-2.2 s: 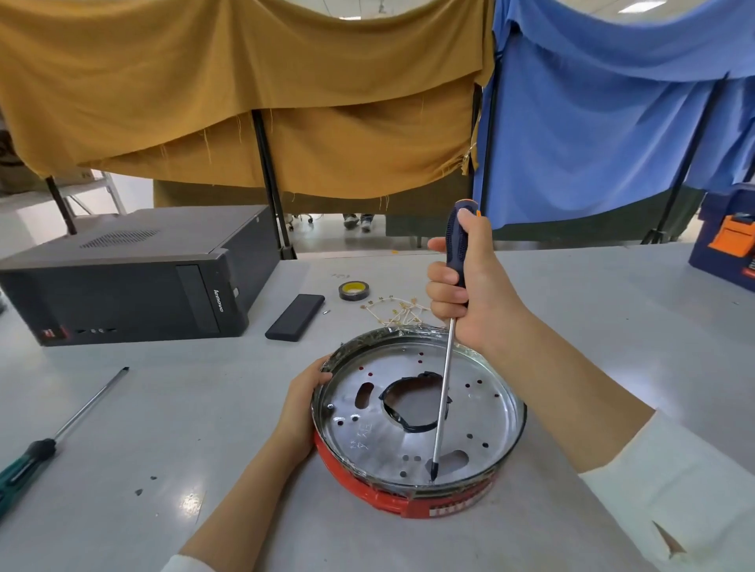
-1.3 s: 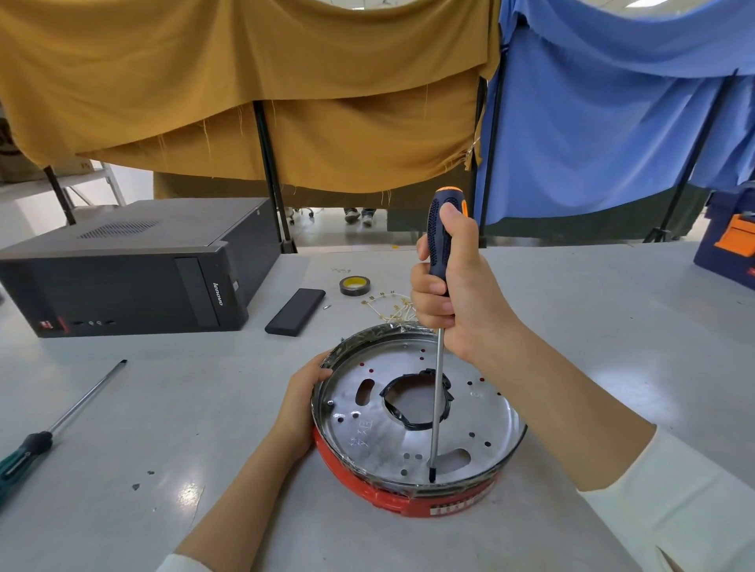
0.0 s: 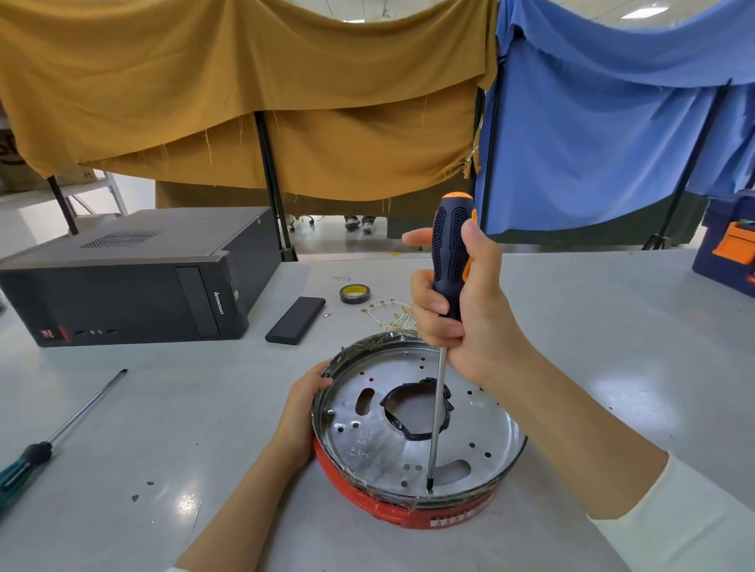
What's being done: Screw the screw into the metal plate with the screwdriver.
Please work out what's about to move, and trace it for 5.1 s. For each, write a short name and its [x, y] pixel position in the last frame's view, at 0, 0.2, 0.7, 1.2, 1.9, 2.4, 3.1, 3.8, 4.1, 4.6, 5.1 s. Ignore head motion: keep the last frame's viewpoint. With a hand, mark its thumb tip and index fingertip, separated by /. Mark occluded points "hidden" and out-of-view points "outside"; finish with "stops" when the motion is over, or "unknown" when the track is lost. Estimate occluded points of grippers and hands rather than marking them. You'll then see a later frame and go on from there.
blue and orange screwdriver: [446, 313] [442, 313] [437, 313] [428, 316] [420, 322] [419, 322] [421, 325] [429, 324] [422, 326] stops
right hand: [464, 224]/[404, 244] [455, 221]/[425, 273] [447, 222]/[379, 252] [424, 237]/[371, 235] [419, 216]/[355, 229] [409, 220]/[348, 227] [393, 245]/[381, 238] [380, 253]/[383, 238] [415, 229]/[360, 240] [414, 229]/[352, 242] [411, 230]/[340, 230]

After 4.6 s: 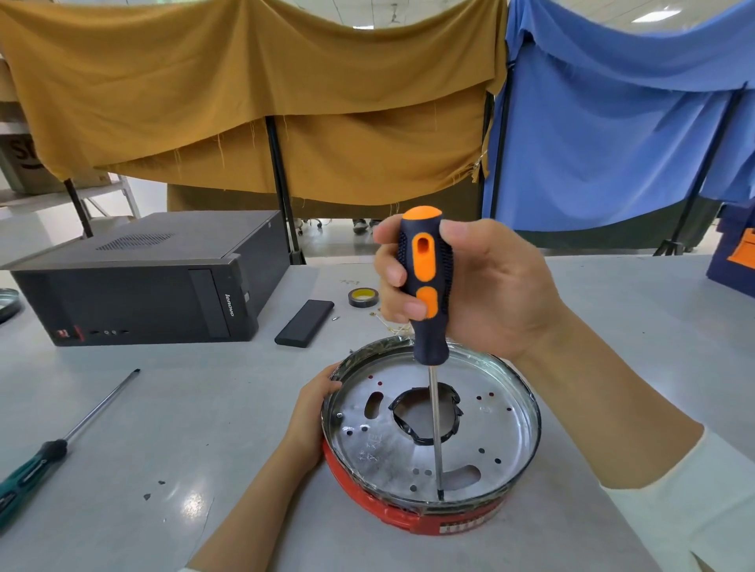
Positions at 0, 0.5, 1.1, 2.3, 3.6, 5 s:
blue and orange screwdriver: [431, 328] [434, 330] [439, 335] [413, 291] [373, 290] [369, 290]
round metal plate with red base: [431, 427] [431, 426] [431, 426] [416, 383] [432, 400] [431, 399]
left hand: [346, 390]/[362, 375] [349, 385]/[364, 371] [349, 385]/[364, 370] [343, 335]/[342, 331] [353, 372]/[364, 350] [351, 374]/[367, 349]
right hand: [427, 235]/[365, 247] [424, 236]/[354, 236] [426, 235]/[357, 239] [393, 204]/[382, 223] [346, 226]/[349, 234] [333, 207]/[353, 227]

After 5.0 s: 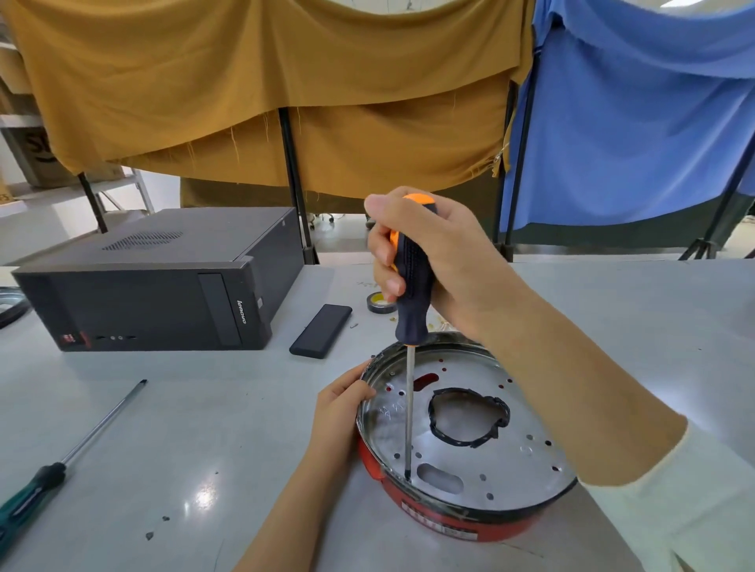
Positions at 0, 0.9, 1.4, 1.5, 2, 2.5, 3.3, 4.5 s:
right hand: [368, 213]/[393, 238] [379, 195]/[392, 228] [372, 213]/[388, 245] [356, 219]/[380, 249] [352, 226]/[379, 253] [376, 222]/[395, 246] [346, 226]/[374, 255] [358, 226]/[384, 251]

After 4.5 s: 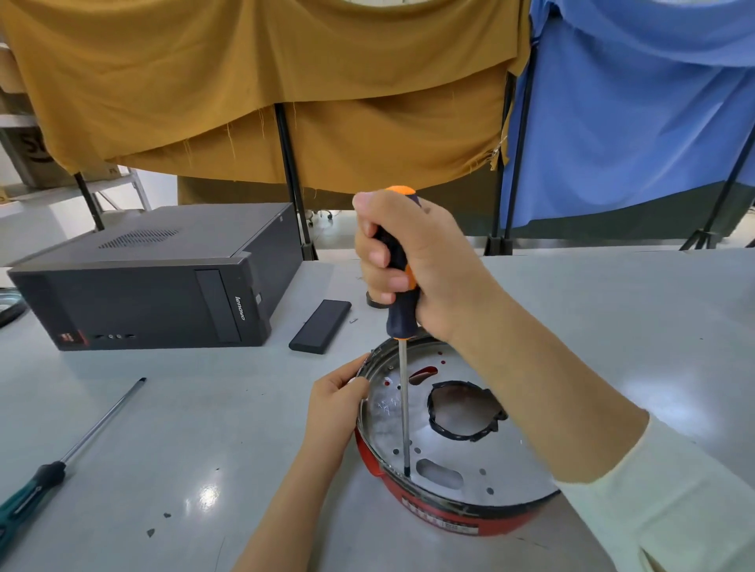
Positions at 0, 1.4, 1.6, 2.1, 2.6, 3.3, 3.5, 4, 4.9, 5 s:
blue and orange screwdriver: [402, 311] [387, 299] [397, 298] [392, 303] [412, 308] [398, 309] [397, 307] [385, 309] stops
round metal plate with red base: [465, 423] [480, 437] [479, 436] [486, 438] [485, 442] [486, 437] stops
left hand: [364, 392]/[387, 357] [378, 421]/[397, 386] [378, 421]/[400, 371] [383, 427]/[399, 370] [388, 443]/[384, 375] [390, 432]/[386, 370] [388, 430]/[376, 372] [393, 426]/[378, 370] [396, 429]/[376, 369] [392, 430]/[371, 369]
right hand: [354, 215]/[381, 240] [339, 200]/[357, 228] [356, 201]/[382, 225] [344, 201]/[364, 237] [380, 204]/[397, 237] [349, 208]/[367, 248] [353, 211]/[372, 238] [327, 203]/[342, 247] [338, 208]/[363, 242] [344, 205]/[367, 233]

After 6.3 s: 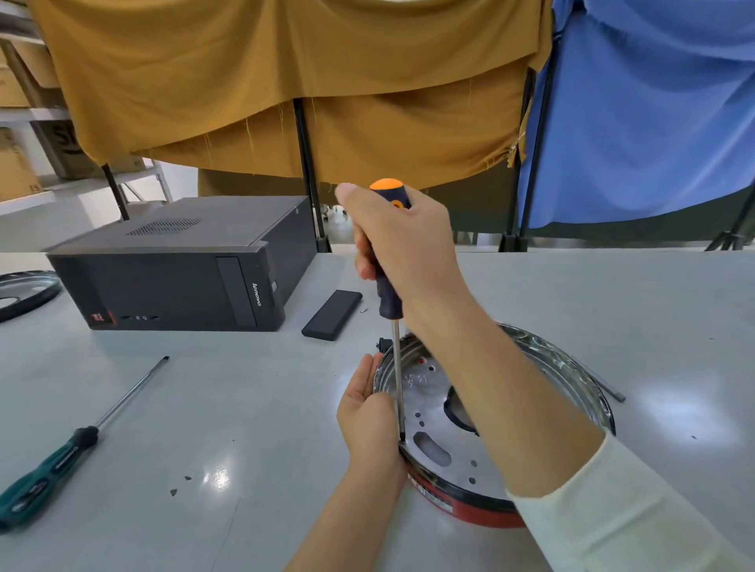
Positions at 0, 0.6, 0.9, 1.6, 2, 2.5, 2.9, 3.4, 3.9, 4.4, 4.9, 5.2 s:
blue and orange screwdriver: [390, 297] [396, 300] [403, 303] [408, 299] [397, 301] [396, 300] [397, 306] [388, 300] [391, 292] [483, 241] [587, 305] [569, 392]
round metal plate with red base: [490, 421] [490, 424] [491, 422] [489, 424] [490, 419] [489, 425] [494, 429] [493, 429] [489, 427] [458, 426] [437, 427] [434, 427]
small silver screw: hidden hidden hidden hidden hidden hidden hidden hidden [401, 443] [361, 435] [342, 428] [338, 427]
left hand: [392, 410]/[376, 356] [390, 412]/[374, 356] [391, 416]/[378, 356] [389, 412]/[369, 356] [393, 412]/[378, 356] [394, 409]/[381, 353] [394, 413]/[386, 354] [397, 409]/[392, 355] [394, 412]/[389, 357] [356, 415]/[366, 354] [340, 415]/[355, 356] [336, 418]/[352, 358]
right hand: [344, 197]/[363, 224] [361, 201]/[387, 232] [369, 189]/[385, 225] [381, 196]/[398, 218] [355, 196]/[368, 215] [349, 213]/[366, 226] [363, 209]/[381, 222] [346, 208]/[363, 217] [358, 195]/[375, 204] [484, 155]/[487, 191] [609, 281]/[601, 295] [562, 421]/[563, 391]

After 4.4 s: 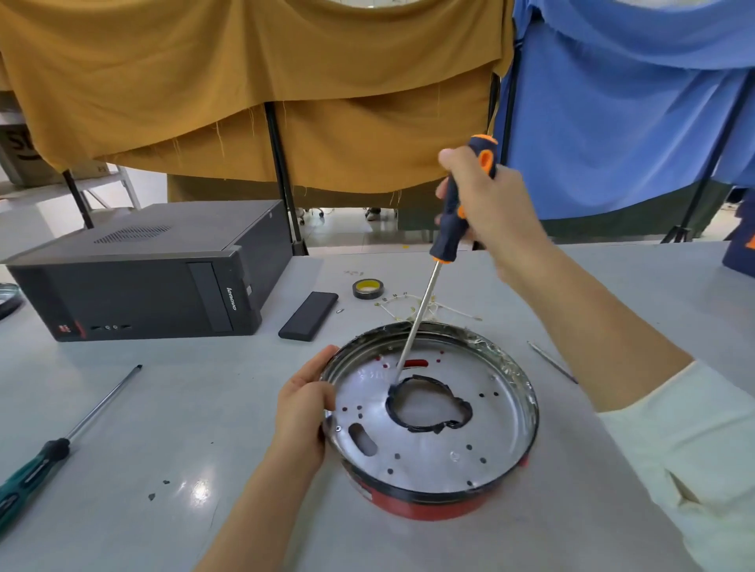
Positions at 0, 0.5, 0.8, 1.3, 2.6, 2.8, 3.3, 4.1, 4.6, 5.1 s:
blue and orange screwdriver: [447, 239] [544, 295] [532, 377] [527, 392] [495, 328] stops
round metal plate with red base: [429, 414] [411, 416] [408, 416] [408, 421] [441, 414] [441, 411] [441, 413] [440, 422] [431, 420] [428, 412]
small silver screw: [339, 428] [320, 423] [316, 422] [314, 426] [342, 435] [341, 434] [341, 436] hidden hidden hidden
small silver screw: hidden hidden hidden hidden hidden hidden [356, 339] [351, 312] [396, 363] hidden
left hand: [332, 410]/[341, 351] [317, 411]/[330, 354] [314, 413]/[328, 355] [311, 409]/[331, 354] [331, 314]/[337, 306] [344, 318]/[354, 317] [355, 341]/[357, 325] [349, 306]/[354, 310] [396, 359]/[404, 373] [330, 414]/[357, 372]
right hand: [440, 160]/[444, 193] [557, 272]/[552, 286] [523, 403]/[524, 376] [557, 419]/[502, 374] [401, 363]/[401, 340] [400, 363]/[401, 340] [401, 363]/[403, 341] [394, 354]/[393, 311] [398, 369]/[395, 366] [413, 419]/[412, 421]

